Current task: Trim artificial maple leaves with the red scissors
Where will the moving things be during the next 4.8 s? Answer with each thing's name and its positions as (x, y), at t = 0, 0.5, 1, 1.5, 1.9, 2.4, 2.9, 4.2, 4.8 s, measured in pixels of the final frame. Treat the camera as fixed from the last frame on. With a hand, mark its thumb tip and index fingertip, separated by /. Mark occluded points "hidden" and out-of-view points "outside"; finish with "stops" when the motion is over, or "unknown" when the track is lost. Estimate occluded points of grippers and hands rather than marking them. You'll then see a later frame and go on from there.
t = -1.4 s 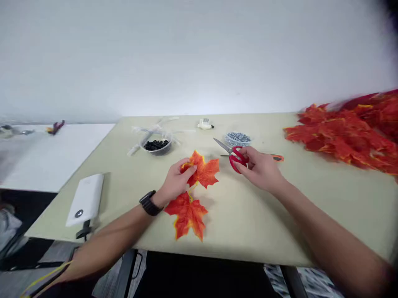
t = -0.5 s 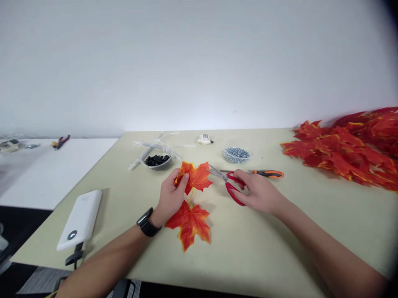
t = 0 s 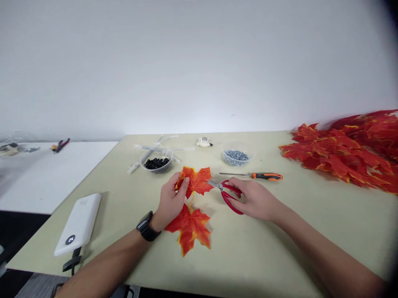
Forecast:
two-leaf artificial maple sprig: (192, 206) (193, 211) (193, 209) (193, 207) (193, 209) (193, 215) (191, 214) (196, 202) (195, 205)
left hand: (188, 177)/(189, 182) (193, 182)/(194, 181) (192, 181)/(191, 179) (197, 185)/(189, 196) (200, 188)/(198, 198) (203, 194)/(200, 204) (204, 194)/(203, 195) (196, 184)/(192, 192) (198, 184)/(191, 190)
right hand: (226, 196)/(232, 196) (225, 197)/(229, 198) (226, 197)/(226, 198) (227, 195)/(225, 192) (225, 198)/(225, 194) (224, 201)/(223, 192) (223, 202)/(222, 193) (227, 192)/(231, 192) (226, 193)/(227, 193)

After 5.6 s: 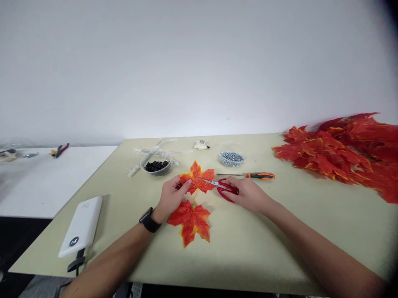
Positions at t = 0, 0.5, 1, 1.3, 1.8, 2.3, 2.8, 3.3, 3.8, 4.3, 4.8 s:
red-handled scissors: (220, 185) (220, 187) (219, 188) (219, 189) (217, 188) (215, 188) (215, 188) (214, 187) (214, 187) (214, 189) (213, 191)
two-leaf artificial maple sprig: (193, 201) (193, 204) (194, 204) (192, 205) (191, 204) (192, 212) (195, 217) (198, 218) (202, 223) (204, 228) (205, 232)
left hand: (192, 180)/(185, 191) (196, 185)/(194, 188) (196, 186)/(193, 189) (196, 186)/(193, 190) (190, 186)/(194, 176) (198, 192)/(200, 181) (199, 191)/(200, 188) (198, 192)/(201, 192) (203, 193)/(199, 201) (205, 198)/(201, 203) (205, 196)/(211, 202)
right hand: (222, 191)/(227, 192) (222, 193)/(224, 191) (222, 193)/(223, 192) (221, 194)/(220, 190) (222, 193)/(216, 186) (222, 192)/(215, 184) (225, 190)/(219, 184) (224, 190)/(219, 184) (228, 187)/(220, 183) (228, 189)/(219, 184) (227, 190)/(218, 185)

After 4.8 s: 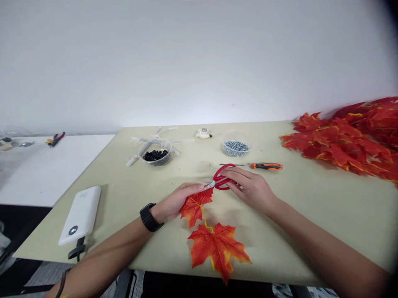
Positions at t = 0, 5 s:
two-leaf artificial maple sprig: (206, 224) (216, 225)
left hand: (207, 187)/(213, 193) (212, 190)/(215, 205)

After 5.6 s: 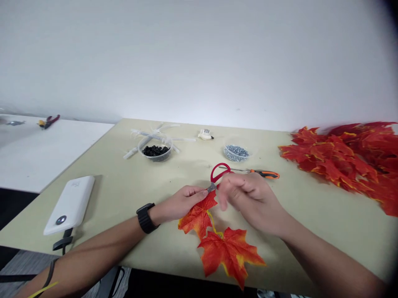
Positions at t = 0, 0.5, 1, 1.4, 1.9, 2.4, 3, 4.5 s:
red-handled scissors: (215, 185) (214, 184) (213, 187) (214, 188) (210, 188) (216, 188) (231, 169) (217, 182)
two-leaf artificial maple sprig: (213, 228) (213, 228) (211, 227) (210, 225) (203, 227) (208, 226) (203, 180) (190, 199)
left hand: (213, 193)/(210, 207) (209, 191)/(210, 202) (211, 193)/(200, 208) (210, 189)/(203, 204) (207, 189)/(197, 203) (210, 201)/(202, 205) (200, 179)/(192, 164) (198, 177)/(197, 189)
right hand: (217, 184)/(225, 207) (233, 177)/(232, 177) (228, 183)/(223, 175) (233, 181)/(226, 181) (224, 189)/(217, 181) (230, 185)/(223, 179) (236, 176)/(235, 167) (225, 188)/(221, 181)

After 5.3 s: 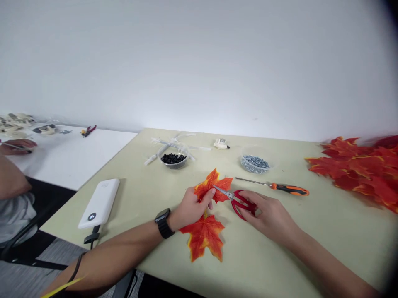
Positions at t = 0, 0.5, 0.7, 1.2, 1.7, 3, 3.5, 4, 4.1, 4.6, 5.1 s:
red-handled scissors: (234, 199) (237, 201) (237, 201) (244, 194) (244, 196) (246, 198) (244, 201) (251, 198) (251, 197) (248, 197) (251, 192)
two-leaf artificial maple sprig: (206, 213) (206, 215) (206, 215) (206, 213) (206, 213) (207, 211) (207, 214) (213, 198) (212, 196) (210, 202) (211, 196)
left hand: (215, 188)/(211, 208) (217, 190)/(212, 206) (217, 191)/(211, 208) (215, 188)/(209, 208) (215, 189)/(210, 208) (214, 188)/(208, 208) (216, 192)/(208, 209) (208, 181)/(205, 173) (203, 178)/(200, 168) (216, 186)/(212, 182) (209, 179)/(206, 179)
right hand: (243, 206)/(237, 196) (240, 205)/(239, 201) (239, 206)/(238, 198) (239, 205)/(245, 192) (240, 203)/(255, 207) (239, 206)/(245, 195) (240, 205)/(253, 211) (244, 200)/(260, 209) (244, 200)/(261, 208) (244, 199)/(255, 206) (243, 201)/(251, 192)

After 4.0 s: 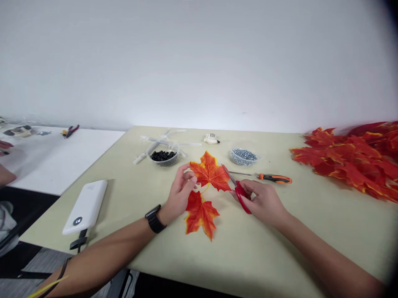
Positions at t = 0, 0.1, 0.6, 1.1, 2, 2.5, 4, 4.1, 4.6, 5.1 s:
red-handled scissors: (238, 190) (239, 189) (236, 189) (239, 184) (231, 195) (234, 197) (236, 191) (235, 191) (233, 195) (232, 195)
two-leaf artificial maple sprig: (202, 193) (202, 191) (200, 196) (201, 191) (192, 172) (195, 169) (185, 162) (184, 162) (194, 174) (202, 179)
left hand: (197, 176)/(194, 169) (192, 174)/(189, 164) (204, 181)/(202, 177) (198, 174)/(196, 175) (183, 163)/(185, 170) (187, 166)/(185, 158) (196, 171)/(191, 172) (196, 172)/(191, 172) (207, 183)/(204, 183) (209, 186)/(208, 185)
right hand: (232, 192)/(247, 199) (232, 192)/(248, 199) (232, 191)/(243, 197) (231, 193)/(238, 185) (228, 204)/(237, 200) (231, 200)/(246, 205) (230, 197)/(239, 195) (230, 197)/(239, 195) (228, 198)/(242, 203) (234, 198)/(238, 201)

